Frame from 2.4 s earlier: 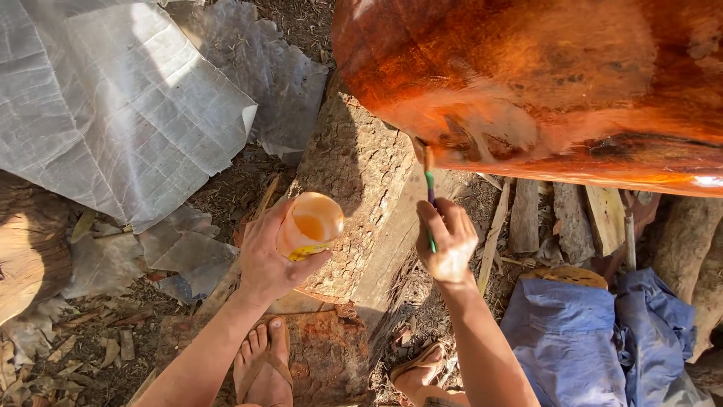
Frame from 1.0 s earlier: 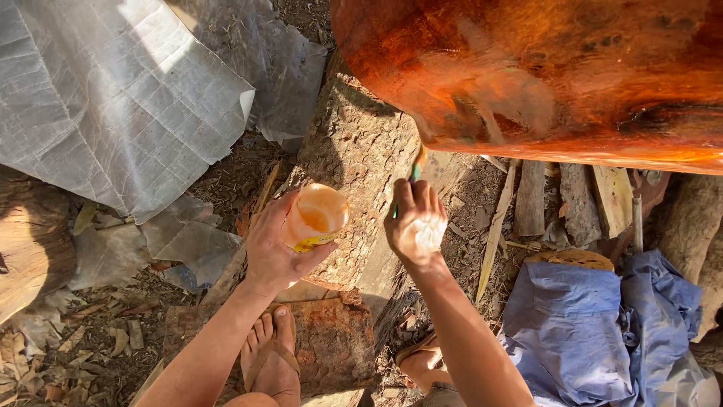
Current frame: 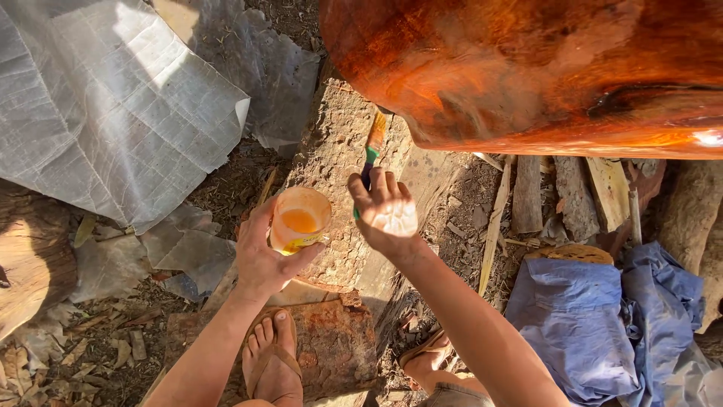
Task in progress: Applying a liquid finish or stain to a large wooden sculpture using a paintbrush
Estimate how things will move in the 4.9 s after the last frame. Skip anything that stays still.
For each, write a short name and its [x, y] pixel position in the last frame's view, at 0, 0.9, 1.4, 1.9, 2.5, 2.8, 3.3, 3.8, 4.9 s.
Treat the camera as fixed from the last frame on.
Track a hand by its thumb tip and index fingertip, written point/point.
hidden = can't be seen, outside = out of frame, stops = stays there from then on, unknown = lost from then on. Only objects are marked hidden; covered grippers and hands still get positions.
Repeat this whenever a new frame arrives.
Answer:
plastic cup with yellow label: [299, 222] [291, 210] [300, 213] [303, 212] [303, 212] [300, 213] [288, 211] [287, 215] [314, 225]
green and purple handled paintbrush: [369, 161] [507, 195] [447, 219] [520, 210] [480, 178] [625, 275] [389, 139] [499, 159] [493, 199]
left hand: [318, 249]/[281, 200] [308, 232]/[272, 189] [318, 239]/[281, 190] [321, 240]/[284, 190] [322, 239]/[284, 191] [321, 239]/[280, 191] [310, 237]/[264, 191] [312, 239]/[270, 191] [331, 253]/[300, 209]
right hand: [359, 189]/[358, 176] [497, 253]/[479, 240] [449, 240]/[436, 241] [491, 253]/[484, 248] [475, 230]/[462, 216] [534, 293]/[559, 276] [400, 173]/[382, 154] [469, 236]/[454, 230] [500, 236]/[488, 225]

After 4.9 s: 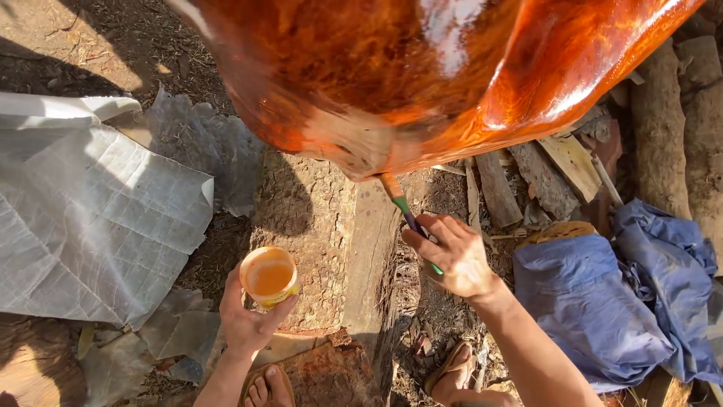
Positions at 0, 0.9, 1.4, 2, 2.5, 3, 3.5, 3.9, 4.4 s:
plastic cup with yellow label: [269, 277] [366, 252] [394, 207] [283, 232] [260, 244] [240, 244] [245, 245] [237, 250] [240, 252]
green and purple handled paintbrush: [406, 211] [444, 280] [563, 199] [444, 231] [592, 227] [459, 225] [401, 239] [546, 214] [443, 227]
left hand: [291, 298]/[253, 266] [368, 273]/[357, 227] [410, 238]/[378, 184] [311, 255]/[272, 220] [285, 270]/[249, 237] [266, 266]/[223, 229] [271, 268]/[229, 238] [265, 273]/[221, 239] [265, 274]/[221, 245]
right hand: [425, 242]/[405, 235] [452, 294]/[444, 288] [603, 232]/[567, 227] [445, 265]/[447, 263] [583, 260]/[581, 261] [476, 273]/[463, 264] [413, 279]/[403, 270] [534, 243]/[532, 239] [456, 270]/[444, 262]

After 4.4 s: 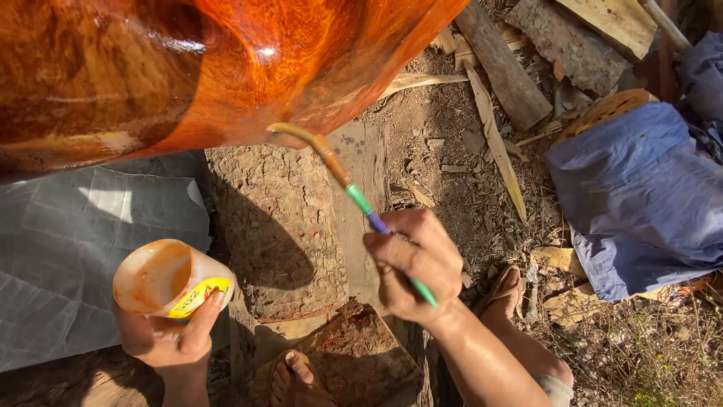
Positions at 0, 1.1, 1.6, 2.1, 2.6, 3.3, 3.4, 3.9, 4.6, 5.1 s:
plastic cup with yellow label: [173, 280] [192, 271] [197, 274] [209, 266] [207, 267] [226, 264] [226, 267] [215, 270] [419, 267] [423, 161]
green and purple handled paintbrush: [360, 201] [366, 190] [320, 205] [378, 196] [381, 171] [398, 169] [387, 173] [409, 142] [608, 235] [592, 111]
left hand: [210, 294]/[148, 280] [230, 285]/[185, 273] [236, 289]/[189, 273] [245, 280]/[196, 260] [243, 278]/[192, 260] [258, 279]/[215, 262] [259, 280]/[215, 261] [253, 284]/[205, 271] [449, 286]/[387, 252] [454, 177]/[389, 153]
right hand: [386, 255]/[374, 246] [369, 205]/[372, 207] [347, 256]/[344, 242] [402, 253]/[407, 233] [395, 183]/[396, 187] [418, 186]/[418, 193] [405, 184]/[406, 192] [425, 164]/[426, 167] [653, 226]/[631, 221] [627, 125]/[604, 131]

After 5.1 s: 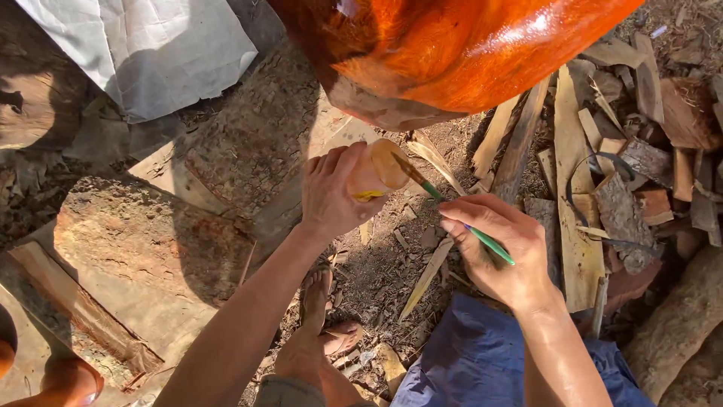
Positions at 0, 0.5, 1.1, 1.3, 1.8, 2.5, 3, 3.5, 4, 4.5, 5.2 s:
plastic cup with yellow label: [375, 171] [329, 161] [307, 208] [274, 220] [265, 223] [272, 214] [265, 219] [268, 220] [270, 222] [273, 213] [274, 217]
green and purple handled paintbrush: [441, 198] [386, 153] [371, 157] [381, 141] [383, 175] [379, 162] [371, 153] [373, 137] [354, 139] [343, 146] [325, 142]
left hand: [381, 199]/[365, 144] [349, 179]/[309, 152] [328, 217]/[284, 203] [301, 222]/[256, 214] [290, 225]/[243, 216] [300, 221]/[251, 207] [293, 222]/[251, 212] [295, 227]/[251, 214] [298, 230]/[256, 217] [301, 221]/[263, 210] [301, 223]/[263, 210]
right hand: [446, 219]/[435, 211] [402, 180]/[395, 175] [390, 176]/[384, 177] [397, 158]/[386, 152] [394, 184]/[381, 177] [397, 176]/[380, 171] [384, 166]/[373, 167] [379, 167]/[372, 157] [360, 160]/[367, 155] [348, 158]/[342, 152] [340, 161]/[328, 156]

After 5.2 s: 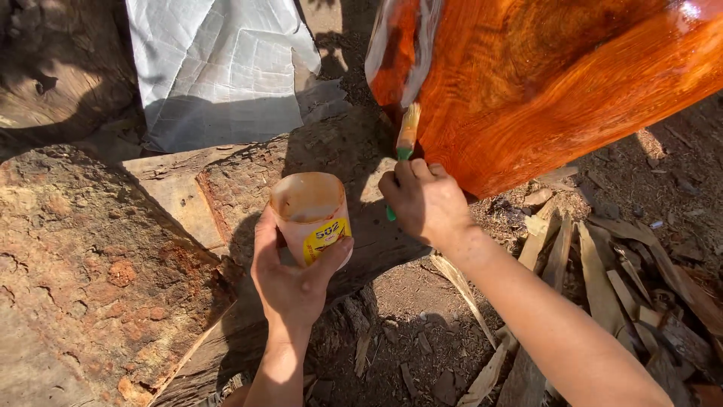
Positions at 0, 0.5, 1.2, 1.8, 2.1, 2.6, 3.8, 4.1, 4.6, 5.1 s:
plastic cup with yellow label: [312, 217] [298, 221] [315, 228] [336, 237] [351, 252] [322, 258] [382, 250] [395, 253] [472, 295] [561, 169]
green and purple handled paintbrush: [402, 157] [483, 144] [691, 111] [583, 197] [472, 222] [476, 234] [446, 214] [479, 219] [549, 312] outside
left hand: [347, 240]/[300, 202] [330, 240]/[280, 197] [350, 246]/[300, 202] [369, 260]/[321, 216] [384, 275]/[333, 222] [359, 282]/[309, 229] [402, 278]/[357, 226] [413, 282]/[374, 228] [468, 319]/[472, 266] [573, 213]/[524, 139]

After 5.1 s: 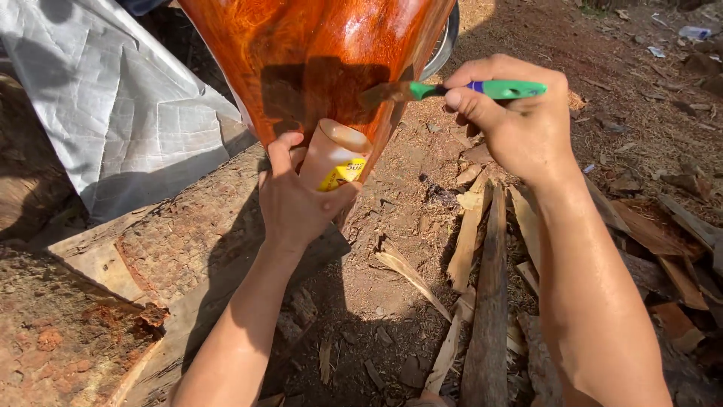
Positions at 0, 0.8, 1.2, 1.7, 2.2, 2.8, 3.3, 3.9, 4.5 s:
plastic cup with yellow label: [334, 157] [230, 212] [212, 218] [206, 225] [209, 226] [213, 229] [208, 243] [243, 255] [384, 235]
green and purple handled paintbrush: [438, 90] [404, 105] outside [431, 70] [381, 187] [448, 133] [369, 245] [368, 242] [531, 183]
left hand: [356, 187]/[300, 143] [258, 233]/[191, 203] [241, 239]/[172, 211] [237, 247]/[162, 214] [237, 246]/[162, 212] [241, 252]/[167, 217] [236, 264]/[165, 228] [262, 278]/[203, 237] [406, 265]/[356, 207]
right hand: [448, 96]/[451, 89] [427, 128]/[422, 129] [486, 3]/[474, 14] [442, 98]/[447, 98] [385, 221]/[383, 213] [440, 173]/[437, 169] [385, 264]/[368, 259] [374, 254]/[368, 249] [575, 178]/[550, 193]

